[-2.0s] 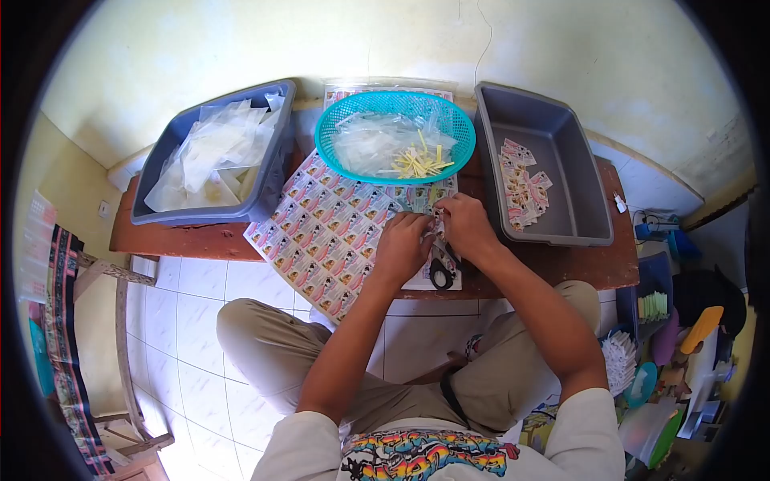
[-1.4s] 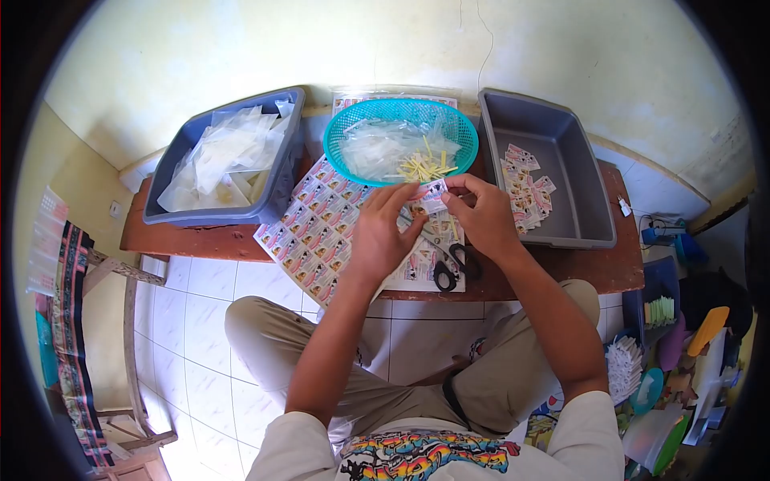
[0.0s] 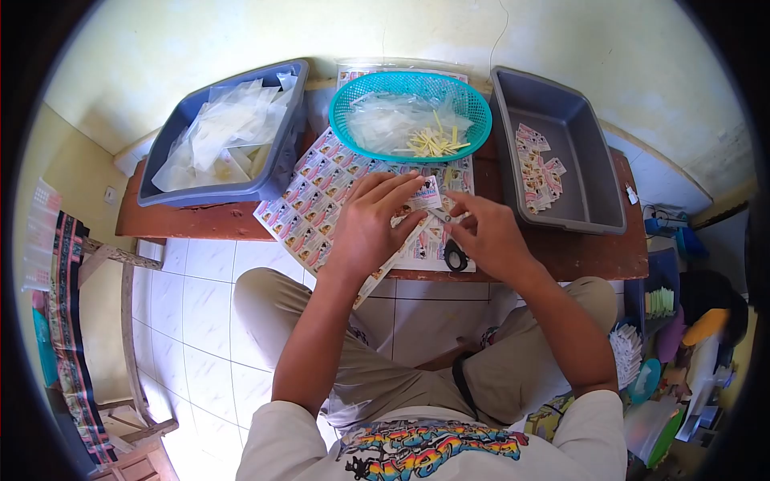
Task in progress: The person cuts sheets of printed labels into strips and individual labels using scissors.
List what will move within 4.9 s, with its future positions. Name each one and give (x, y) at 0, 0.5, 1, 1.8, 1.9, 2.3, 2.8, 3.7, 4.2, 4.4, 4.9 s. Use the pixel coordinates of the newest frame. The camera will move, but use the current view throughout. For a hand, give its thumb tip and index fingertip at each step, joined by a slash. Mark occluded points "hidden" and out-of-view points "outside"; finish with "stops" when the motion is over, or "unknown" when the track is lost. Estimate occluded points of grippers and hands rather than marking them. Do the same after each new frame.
black-handled scissors: (452, 233) (450, 228) (449, 224) (472, 209) (471, 204) (453, 189) (444, 188) (446, 193) stops
small stack of printed labels: (426, 192) (427, 187) (423, 185) (410, 147) (414, 140) (414, 138) (412, 142) (416, 148) stops
left hand: (421, 216)/(422, 178) (423, 207)/(421, 169) (422, 208)/(416, 162) (406, 171)/(404, 141) (410, 164)/(409, 133) (410, 158)/(409, 131) (411, 162)/(409, 135) (411, 168)/(410, 142) stops
right hand: (450, 225)/(448, 195) (459, 255)/(454, 218) (462, 248)/(451, 212) (461, 255)/(468, 190) (460, 244)/(465, 178) (447, 225)/(447, 165) (437, 219)/(437, 164) (439, 221)/(439, 168) (438, 226)/(438, 171) stops

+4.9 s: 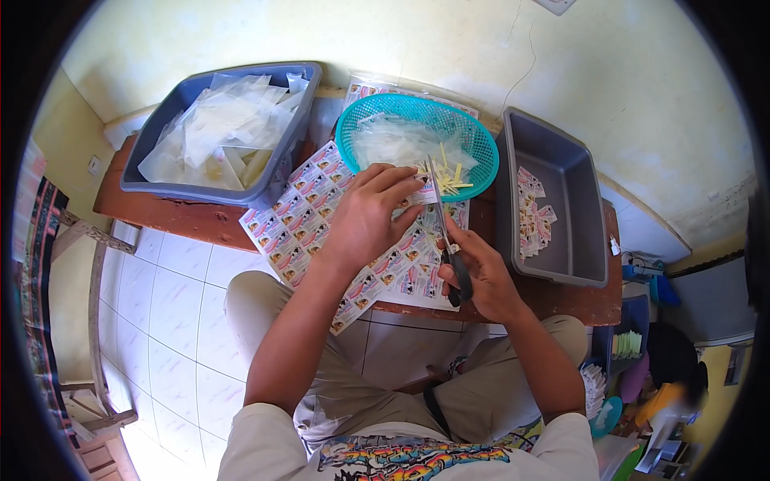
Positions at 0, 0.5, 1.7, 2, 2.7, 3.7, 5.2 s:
black-handled scissors: (449, 247) (448, 247) (447, 249) (447, 252) (440, 254) (447, 271) (447, 271)
small stack of printed labels: (423, 190) (424, 190) (422, 189) (415, 188) (417, 198) (438, 222) (438, 212)
left hand: (415, 208)/(420, 183) (415, 209)/(420, 184) (415, 210)/(418, 185) (408, 208)/(411, 182) (411, 215)/(418, 177) (417, 239)/(435, 211) (429, 240)/(441, 203)
right hand: (437, 272)/(442, 217) (436, 272)/(443, 218) (433, 273)/(442, 219) (436, 275)/(443, 220) (447, 292)/(438, 251) (452, 240)/(449, 215) (447, 223)/(445, 206)

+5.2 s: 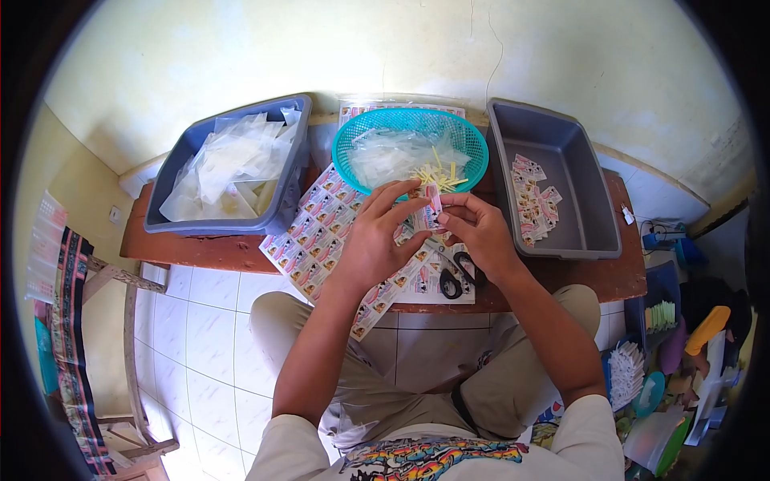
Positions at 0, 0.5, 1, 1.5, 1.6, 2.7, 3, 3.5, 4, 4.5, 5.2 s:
black-handled scissors: (451, 263) (451, 263) (451, 263) (443, 254) (442, 251) (455, 248) stops
small stack of printed labels: (428, 208) (432, 203) (423, 199) (417, 198) (419, 197) (413, 179) (415, 184) stops
left hand: (425, 235)/(427, 199) (419, 218)/(418, 191) (412, 211)/(409, 190) (406, 210)/(400, 188) (410, 209)/(402, 186) (406, 193)/(396, 172) (407, 198)/(397, 177) stops
right hand: (440, 217)/(436, 203) (442, 214)/(443, 200) (444, 221)/(445, 202) (453, 284)/(452, 246) (452, 283)/(446, 246) (451, 287)/(450, 225) (447, 282)/(447, 219) (444, 274)/(444, 219) (444, 278)/(445, 218) stops

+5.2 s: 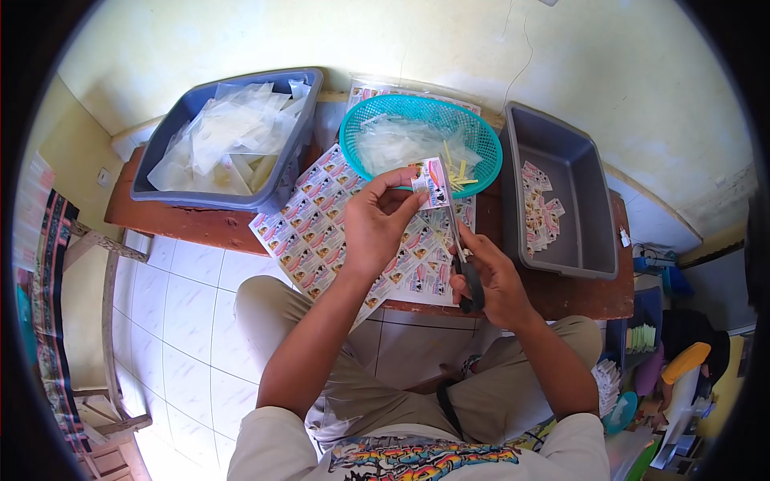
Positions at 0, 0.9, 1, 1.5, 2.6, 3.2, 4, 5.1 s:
small stack of printed labels: (431, 183) (430, 184) (430, 184) (431, 184) (438, 193) (438, 191) (439, 193) (442, 197)

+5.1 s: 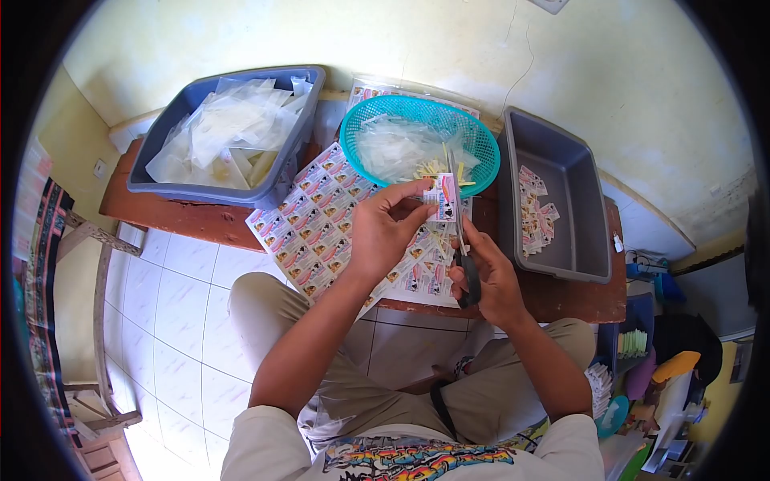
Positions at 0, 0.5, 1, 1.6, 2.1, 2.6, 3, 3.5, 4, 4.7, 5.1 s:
black-handled scissors: (463, 247) (462, 246) (461, 248) (462, 260) (459, 259) (449, 253) (447, 255) (458, 274) (458, 274) (451, 262) (450, 254)
small stack of printed labels: (442, 197) (441, 197) (442, 198) (431, 192) (434, 200) (432, 203) (436, 207) (449, 225) (445, 215) stops
left hand: (432, 208)/(427, 182) (429, 210)/(426, 183) (429, 211)/(427, 184) (424, 206)/(420, 179) (421, 201)/(421, 182) (418, 199)/(419, 183) (421, 201)/(423, 187) (434, 229)/(443, 215) (434, 234)/(440, 210) (429, 232)/(434, 209) (431, 229)/(436, 204)
right hand: (445, 274)/(458, 216) (444, 272)/(458, 216) (444, 274)/(458, 217) (448, 288)/(461, 231) (463, 300)/(455, 258) (455, 288)/(445, 251) (453, 284)/(445, 248) (456, 226)/(454, 215) (454, 218)/(454, 204) (456, 291)/(460, 255) (453, 291)/(454, 253)

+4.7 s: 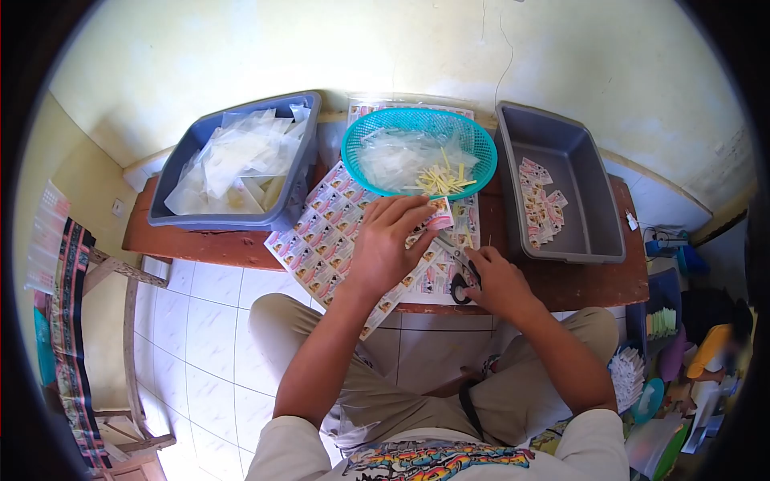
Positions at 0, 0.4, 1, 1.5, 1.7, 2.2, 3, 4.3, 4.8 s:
black-handled scissors: (460, 260) (459, 253) (474, 254) (463, 250) stops
small stack of printed labels: (439, 214) (441, 212) (419, 188) (432, 201) stops
left hand: (431, 232)/(431, 209) (433, 229)/(433, 204) (412, 209)/(410, 188) (426, 220)/(427, 199) (426, 223)/(429, 200) stops
right hand: (469, 289)/(470, 252) (467, 289)/(464, 252) (467, 296)/(470, 234) (456, 287)/(457, 223) stops

